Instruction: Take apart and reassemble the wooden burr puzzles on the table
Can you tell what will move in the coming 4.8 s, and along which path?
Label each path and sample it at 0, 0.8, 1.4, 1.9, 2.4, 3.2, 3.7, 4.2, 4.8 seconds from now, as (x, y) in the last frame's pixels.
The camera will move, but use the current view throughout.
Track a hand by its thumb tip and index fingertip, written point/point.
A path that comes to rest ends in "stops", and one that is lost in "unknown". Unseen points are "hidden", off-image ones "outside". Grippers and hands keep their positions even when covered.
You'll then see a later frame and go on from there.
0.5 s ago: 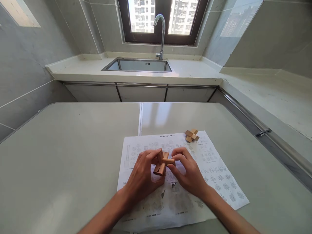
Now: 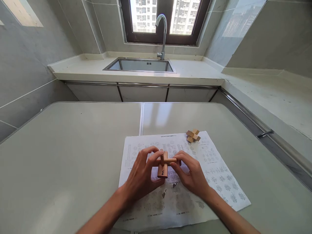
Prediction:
flat wooden slat with narrow notch: (162, 159) (163, 160) (160, 158) (161, 159) (160, 158) (174, 146) (169, 149) stops
flat wooden slat with closed slot: (167, 161) (165, 163) (162, 159) (163, 160) (163, 159) (158, 154) (157, 154) (159, 155) (162, 158)
flat wooden slat with wide notch: (163, 168) (165, 170) (163, 167) (163, 167) (163, 166) (158, 161) (158, 160) (160, 162) (163, 164)
left hand: (160, 170)/(164, 153) (170, 187)/(163, 146) (169, 182)/(159, 145) (170, 186)/(160, 147) (169, 184)/(159, 146) (165, 174)/(155, 144) (165, 172)/(154, 144) (167, 176)/(157, 146) (170, 181)/(161, 148)
right hand: (172, 162)/(171, 165) (174, 161)/(174, 165) (169, 165)/(168, 158) (166, 170)/(164, 165) (167, 168)/(168, 168) (175, 157)/(174, 155) (175, 154)/(175, 153) (175, 153)/(176, 154) (174, 160)/(172, 157)

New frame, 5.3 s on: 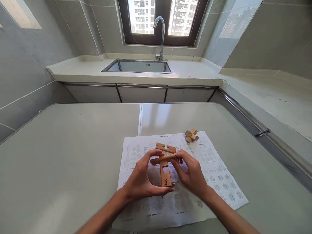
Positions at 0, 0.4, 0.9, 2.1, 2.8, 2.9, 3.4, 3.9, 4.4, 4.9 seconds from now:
flat wooden slat with narrow notch: (166, 148) (166, 148) (166, 148) (166, 148) (166, 148) (166, 148) (165, 155) (165, 157) (168, 165) (156, 154)
flat wooden slat with closed slot: (164, 158) (165, 156) (170, 155) (167, 149) (167, 147) (167, 147) (167, 148) (164, 150) (168, 157) (153, 148)
flat wooden slat with wide notch: (165, 171) (165, 173) (161, 175) (160, 165) (165, 169) (165, 169) (162, 164) (166, 171) (166, 173) (160, 160)
left hand: (171, 190)/(163, 154) (174, 194)/(165, 153) (165, 171)/(175, 164) (162, 167)/(165, 159) (164, 169)/(168, 165) (165, 169)/(168, 165) (162, 166)/(164, 162) (164, 171)/(170, 166) (166, 175)/(172, 158) (159, 164)/(163, 151)
right hand: (173, 159)/(172, 162) (173, 158)/(174, 162) (173, 158)/(176, 164) (177, 148)/(176, 154) (177, 148)/(174, 146) (177, 148)/(173, 145) (177, 149)/(173, 146) (175, 151)/(170, 149) (172, 154)/(167, 153) (173, 153)/(169, 149)

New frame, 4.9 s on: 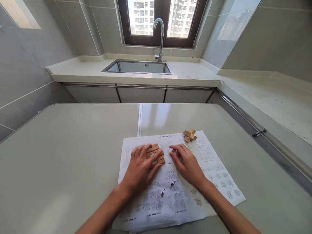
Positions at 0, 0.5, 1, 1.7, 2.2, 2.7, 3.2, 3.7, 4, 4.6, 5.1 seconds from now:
flat wooden slat with narrow notch: (156, 153) (141, 144) (137, 144) stops
flat wooden slat with closed slot: (153, 148) (137, 140) (131, 141) stops
flat wooden slat with wide notch: (159, 159) (144, 149) (142, 149) (139, 150) stops
notched light wooden block: (190, 136) (190, 136) (190, 136) (190, 136) (190, 136) (190, 136) (190, 136) (191, 135) (190, 134) (164, 160) (166, 172)
notched light wooden block with logo: hidden hidden hidden hidden hidden hidden hidden hidden hidden (167, 156) (162, 166)
notched light wooden block: hidden hidden hidden hidden hidden hidden hidden hidden hidden (166, 167) (167, 178)
left hand: (159, 163)/(162, 151) (145, 150)/(145, 139) (152, 155)/(155, 146) (161, 172)/(163, 176) (161, 171)/(163, 175) (161, 171)/(164, 174) (163, 171)/(165, 173) (162, 171)/(165, 173) (162, 170)/(164, 174) (167, 172)/(163, 152) (172, 186)/(165, 163)
right hand: (172, 153)/(168, 149) (172, 153)/(169, 150) (172, 152)/(169, 150) (172, 152)/(169, 152) (173, 151)/(170, 152) (176, 148)/(174, 145) (184, 143)/(189, 135) (187, 139)/(193, 132) (190, 137)/(191, 135) (176, 159)/(175, 163) (166, 175)/(166, 170)

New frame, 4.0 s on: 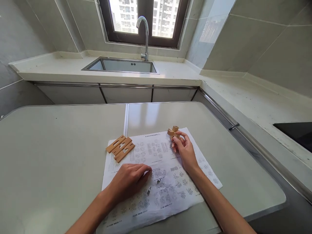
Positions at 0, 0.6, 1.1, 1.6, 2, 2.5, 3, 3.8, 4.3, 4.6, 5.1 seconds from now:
notched light wooden block: (174, 133) (149, 161) (151, 172) (153, 170) (157, 161) (156, 160) hidden hidden (151, 159) (151, 159) (148, 158)
notched light wooden block with logo: hidden (152, 157) (148, 168) (146, 164) (141, 157) (146, 159) (145, 159) (147, 158) (153, 147) (155, 149) (153, 153)
notched light wooden block: hidden (151, 168) (152, 179) (150, 174) (144, 165) (147, 168) (148, 168) (149, 167) (148, 168) (148, 171) (145, 163)
left hand: (148, 172)/(150, 174) (151, 173)/(147, 153) (156, 186)/(149, 164) (153, 179)/(145, 161) (146, 167)/(140, 157) (151, 172)/(146, 158) (150, 171)/(144, 156) (150, 171)/(144, 155) (152, 175)/(143, 160) (151, 179)/(143, 166) (149, 169)/(142, 155)
right hand: (174, 136)/(175, 135) (159, 159)/(159, 163) (151, 176)/(151, 171) (151, 180)/(147, 162) (150, 167)/(148, 160) (153, 163)/(149, 158) (155, 159)/(150, 156) (154, 162)/(152, 160) (159, 151)/(159, 151) (160, 152)/(160, 151) (157, 160)/(157, 158)

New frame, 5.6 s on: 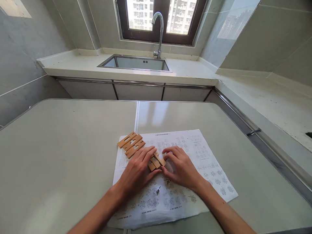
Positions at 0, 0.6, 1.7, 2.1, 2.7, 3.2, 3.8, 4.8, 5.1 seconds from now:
notched light wooden block: (156, 162) (148, 169) (136, 159) stops
notched light wooden block with logo: (160, 159) (153, 167) (142, 158) stops
notched light wooden block: (151, 166) hidden (129, 160) stops
left hand: (159, 169)/(160, 150) (159, 172)/(158, 164) (163, 187)/(168, 192) (164, 185)/(164, 191) (164, 184)/(168, 181) (163, 184)/(168, 179) (164, 187)/(170, 182) stops
right hand: (164, 166)/(165, 163) (160, 172)/(154, 167) (165, 161)/(161, 163) (166, 160)/(162, 162) stops

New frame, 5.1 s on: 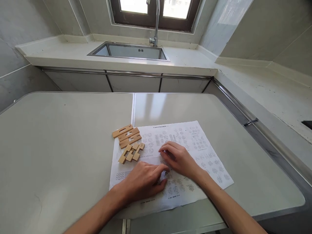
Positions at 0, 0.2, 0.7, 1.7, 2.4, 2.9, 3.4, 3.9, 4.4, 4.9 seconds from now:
flat wooden slat with narrow notch: (129, 135) (129, 135) (129, 135) (129, 132) (132, 128) (148, 129) (165, 138) (163, 145) (166, 156) (165, 155)
flat wooden slat with closed slot: (122, 131) (122, 131) (122, 131) (126, 128) (132, 123) (149, 124) (166, 134) (163, 140) (163, 149) (164, 147)
flat wooden slat with wide notch: (130, 141) (130, 141) (130, 141) (130, 140) (135, 135) (151, 138) (167, 145) (167, 153) (172, 167) (171, 167)
left hand: (162, 179)/(167, 175) (162, 179)/(167, 174) (163, 180)/(167, 176) (132, 138)/(122, 136) (135, 135)/(129, 130) (150, 136)/(145, 130) (167, 150)/(168, 134) (144, 147)/(142, 136) (152, 151)/(152, 146) (161, 149)/(156, 148)
right hand: (164, 152)/(160, 155) (164, 152)/(160, 155) (163, 152)/(160, 155) (163, 153)/(160, 156) (164, 151)/(161, 154) (165, 148)/(162, 151) (171, 141)/(168, 133) (160, 155)/(160, 138) (173, 168)/(171, 156) (175, 170)/(176, 164)

